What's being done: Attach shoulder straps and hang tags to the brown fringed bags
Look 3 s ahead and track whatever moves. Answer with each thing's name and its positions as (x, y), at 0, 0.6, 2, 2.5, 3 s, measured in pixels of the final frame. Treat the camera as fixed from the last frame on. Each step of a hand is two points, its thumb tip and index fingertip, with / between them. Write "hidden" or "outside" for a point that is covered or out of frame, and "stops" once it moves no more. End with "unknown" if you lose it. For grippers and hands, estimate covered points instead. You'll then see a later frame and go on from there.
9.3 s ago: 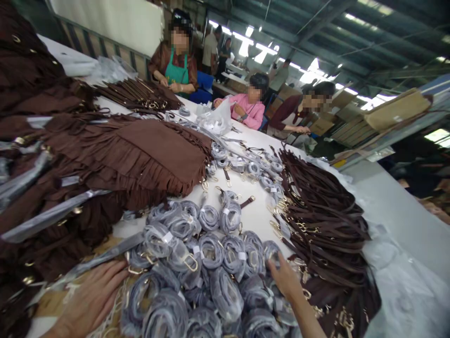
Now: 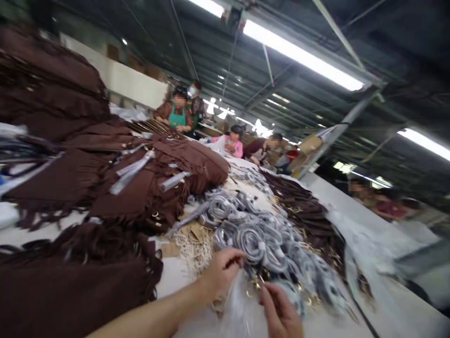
coiled plastic-wrapped shoulder strap: hidden hidden (126, 209) (78, 250) (84, 269)
clear plastic bag: (240, 305) (239, 319) hidden hidden hidden
left hand: (244, 269)/(249, 261) (252, 276)/(256, 283) (135, 215)/(150, 212) (109, 203)/(116, 214) (119, 211)/(129, 217)
right hand: (262, 291)/(260, 291) (253, 288)/(253, 271) unknown

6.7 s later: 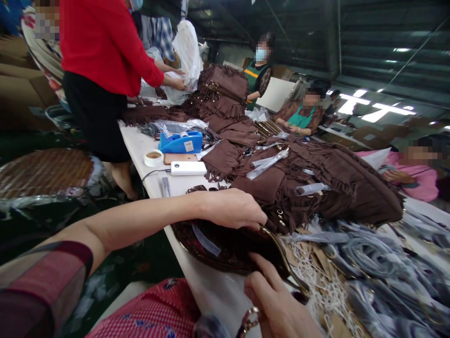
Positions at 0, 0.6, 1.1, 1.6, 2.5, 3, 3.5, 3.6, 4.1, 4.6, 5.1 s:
brown fringed bag: (229, 244) (224, 246) (222, 243) (223, 236) (229, 235) (232, 234) (237, 235) (237, 236) (235, 238) (238, 232) (238, 232)
coiled plastic-wrapped shoulder strap: (214, 327) (214, 324) hidden hidden (228, 263) (227, 263) (220, 262) (220, 263) (224, 261) (229, 259) (229, 254)
left hand: (255, 230)/(252, 231) (211, 213)/(213, 215) (198, 224)/(204, 223) (202, 220)/(210, 214) unknown
right hand: (258, 292)/(244, 293) (254, 278)/(246, 283) unknown

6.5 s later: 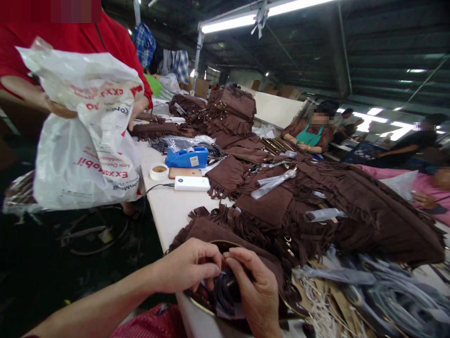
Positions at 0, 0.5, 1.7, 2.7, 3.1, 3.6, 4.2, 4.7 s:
brown fringed bag: (232, 265) (232, 265) (231, 268) (231, 270) (234, 263) (226, 266) (222, 261) (219, 260)
coiled plastic-wrapped shoulder strap: (226, 291) (225, 290) (224, 291) (207, 285) hidden hidden hidden hidden
left hand: (219, 271)/(217, 276) (221, 265)/(216, 268) (216, 260)/(209, 270) (187, 262)/(198, 251) (184, 248)/(200, 250) (172, 251)/(180, 264) (240, 314)/outside outside
right hand: (230, 260)/(227, 257) (230, 257)/(221, 253) (228, 262)/(220, 265) (219, 309)/(204, 276) (237, 278)/(216, 249) outside/(224, 301) outside/(302, 326) outside

